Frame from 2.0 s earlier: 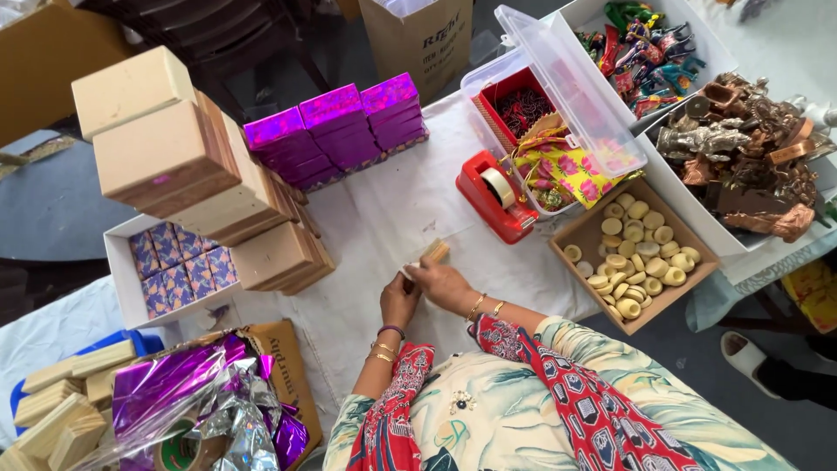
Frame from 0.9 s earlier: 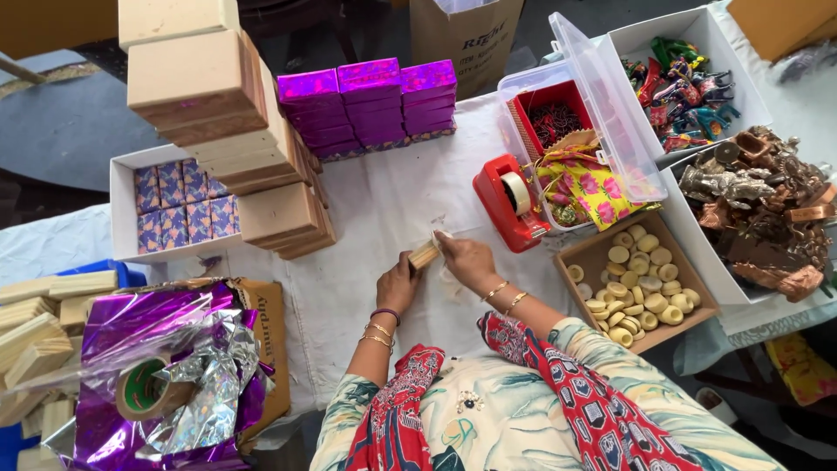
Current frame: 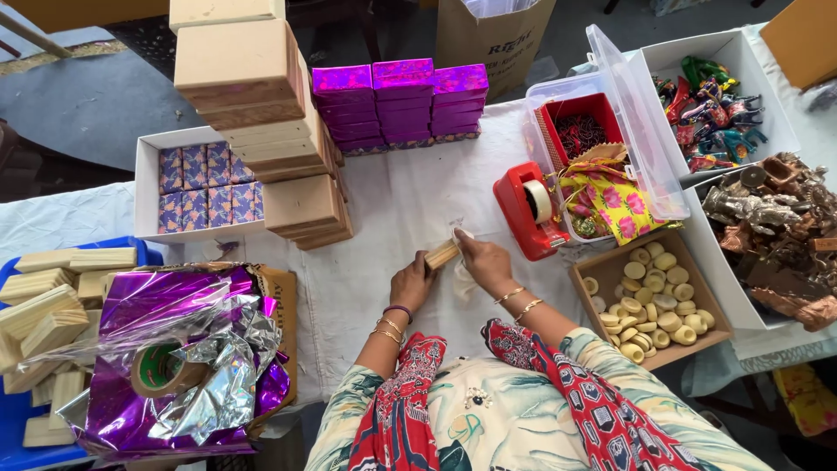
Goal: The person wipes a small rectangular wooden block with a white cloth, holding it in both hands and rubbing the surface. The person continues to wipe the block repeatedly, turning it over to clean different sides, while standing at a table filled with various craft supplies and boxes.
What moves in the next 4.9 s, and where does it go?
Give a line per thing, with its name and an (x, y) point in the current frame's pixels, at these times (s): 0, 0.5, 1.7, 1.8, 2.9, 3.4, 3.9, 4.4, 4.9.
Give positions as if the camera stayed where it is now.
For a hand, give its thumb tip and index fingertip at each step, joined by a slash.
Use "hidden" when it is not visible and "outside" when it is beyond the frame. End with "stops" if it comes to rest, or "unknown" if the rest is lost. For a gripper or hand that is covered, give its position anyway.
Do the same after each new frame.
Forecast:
white cloth: (463, 275) (456, 283) (458, 280) (455, 293) (464, 278) (460, 283) (439, 278) (436, 283) (459, 280)
right hand: (459, 247)/(453, 233) (446, 253)/(441, 235) (451, 255)/(442, 237) (444, 261)/(435, 243) (456, 250)/(446, 231) (451, 251)/(442, 236) (442, 262)/(430, 244) (434, 271)/(421, 250) (456, 257)/(446, 235)

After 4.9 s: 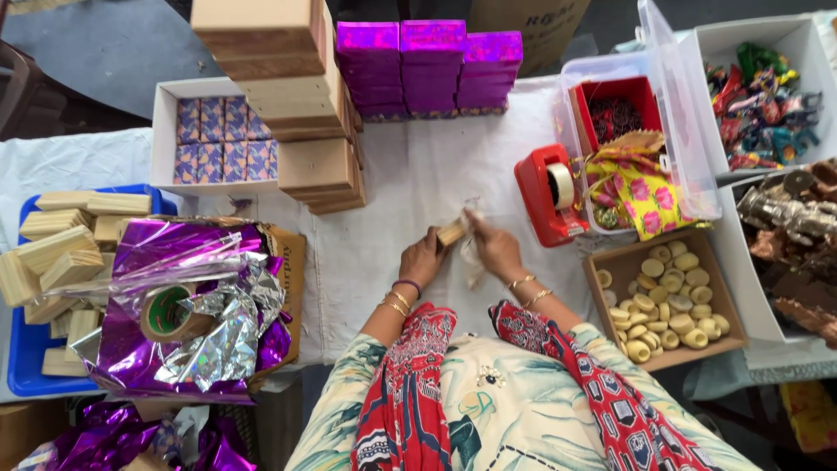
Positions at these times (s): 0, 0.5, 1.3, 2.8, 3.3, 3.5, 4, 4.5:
small rectangular wooden block: (452, 233) (463, 224) (482, 249) (484, 265) (487, 267) (477, 248) (494, 270) (493, 245)
white cloth: (471, 258) (496, 271) (502, 264) (507, 263) (512, 257) (483, 292) (510, 264) (504, 303)
left hand: (450, 245)/(438, 231) (465, 235)/(454, 220) (467, 227)/(490, 233) (464, 245)/(493, 239) (467, 247)/(495, 233) (452, 234)/(483, 233) (472, 250)/(500, 241) (499, 262)/(482, 223)
right hand: (470, 235)/(462, 211) (499, 238)/(495, 225) (490, 245)/(483, 233) (489, 253)/(488, 239) (508, 245)/(503, 228) (488, 290)/(477, 272) (503, 276)/(495, 260) (514, 266)/(510, 231)

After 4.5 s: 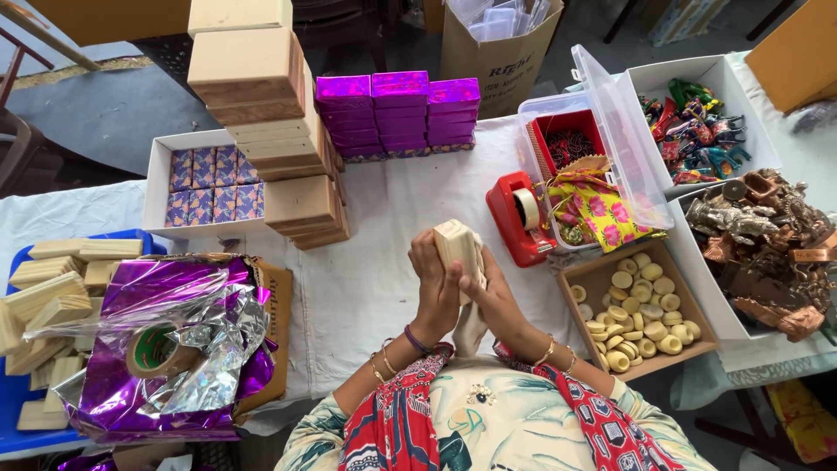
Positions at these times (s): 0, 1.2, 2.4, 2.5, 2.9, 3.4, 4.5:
small rectangular wooden block: (456, 251) (492, 256) (460, 266) (436, 239) (454, 253) (430, 232) (462, 268)
white cloth: (472, 307) (503, 302) (485, 240) (460, 263) (475, 248) (451, 267) (481, 247)
left hand: (459, 261)/(445, 230) outside (453, 253)/(451, 229) (430, 238)/(436, 213) (456, 242)/(455, 222) (426, 230)/(433, 210) (455, 260)/(453, 238)
right hand: (478, 270)/(475, 242) (506, 260)/(497, 240) (484, 235)/(487, 196) (462, 260)/(471, 228) (484, 243)/(489, 201) (456, 265)/(475, 222) (472, 242)/(475, 196)

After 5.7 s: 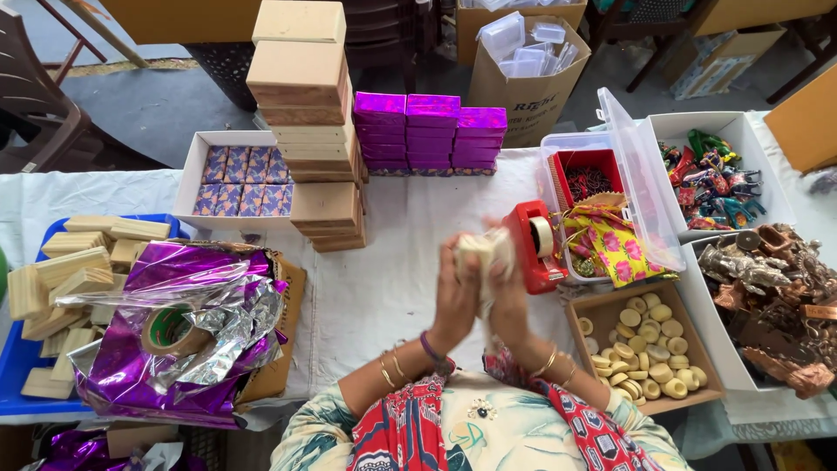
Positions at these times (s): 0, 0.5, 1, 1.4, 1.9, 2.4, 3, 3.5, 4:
small rectangular wooden block: (473, 262) (474, 261) (467, 252) (484, 277) (470, 264) (460, 255) (454, 251) (454, 254) (448, 260)
white cloth: (494, 262) (493, 271) (481, 278) (503, 249) (483, 268) (477, 272) (462, 296) (470, 290) (468, 290)
left hand: (478, 260)/(472, 234) (475, 256)/(473, 235) (464, 242)/(471, 230) (491, 271)/(491, 256) (475, 256)/(474, 240) (455, 245)/(464, 234) (440, 235)/(444, 217) (447, 247)/(448, 226) (434, 251)/(442, 233)
right hand: (512, 260)/(517, 220) (494, 273)/(504, 230) (498, 273)/(500, 231) (513, 242)/(507, 210) (508, 263)/(502, 224) (489, 268)/(490, 234) (467, 295)/(478, 248) (469, 284)/(480, 243) (457, 295)/(474, 248)

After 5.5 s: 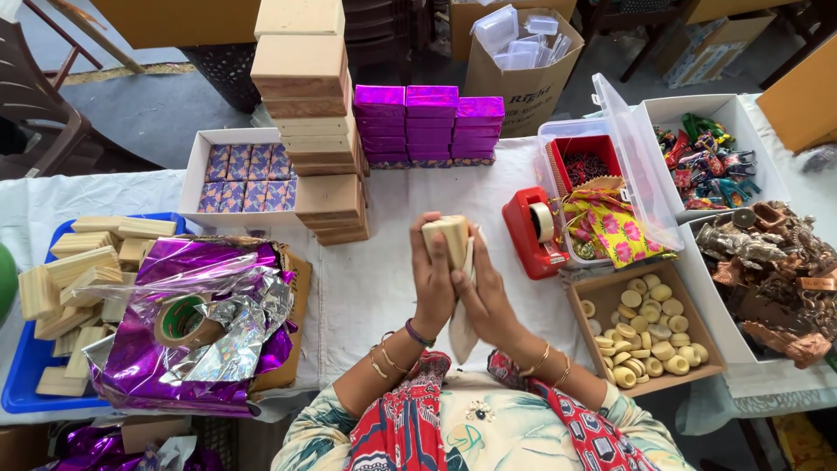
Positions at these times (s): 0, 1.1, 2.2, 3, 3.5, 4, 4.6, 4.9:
small rectangular wooden block: (449, 245) (455, 242) (478, 244) (497, 262) (495, 245) (492, 241) (444, 233) (400, 217)
white cloth: (463, 307) (474, 282) (495, 262) (506, 238) (506, 296) (502, 304) (467, 214) (429, 208)
left hand: (433, 238)/(440, 219) (435, 237)/(442, 214) (465, 241)/(469, 222) (493, 251)/(492, 230) (484, 235)/(486, 215) (477, 229)/(480, 210) (422, 224)/(433, 207) (383, 204)/(399, 190)
right hand: (458, 273)/(475, 227) (467, 265)/(481, 220) (484, 262)/(499, 218) (526, 242)/(517, 207) (517, 271)/(520, 230) (515, 276)/(517, 237) (459, 262)/(469, 217) (406, 262)/(420, 211)

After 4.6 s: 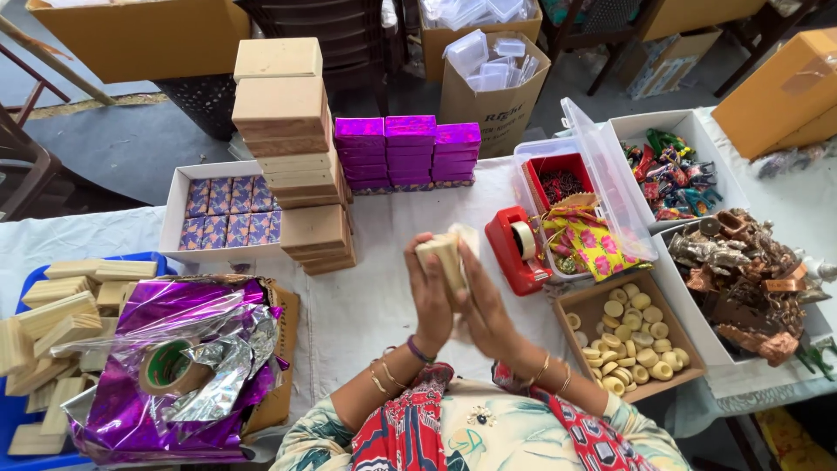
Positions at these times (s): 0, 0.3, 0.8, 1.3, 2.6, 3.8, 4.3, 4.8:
small rectangular wooden block: (445, 266) (400, 252) (394, 242) (384, 243) (413, 285) (397, 259) (395, 286) (407, 287)
white cloth: (466, 246) (429, 244) (386, 265) (356, 251) (382, 240) (400, 228) (371, 217) (385, 252)
left hand: (423, 258)/(431, 240) (383, 241)/(397, 225) (373, 232)/(396, 223) (358, 241)/(381, 229) (399, 257)/(416, 241) (368, 246)/(381, 229) (380, 251)/(402, 245) (383, 259)/(409, 255)
right hand: (461, 293)/(468, 248) (410, 297)/(421, 247) (388, 298)/(378, 262) (356, 292)/(339, 266) (390, 236)/(382, 228) (384, 274)/(407, 238) (381, 253)/(377, 224) (403, 238)/(397, 247)

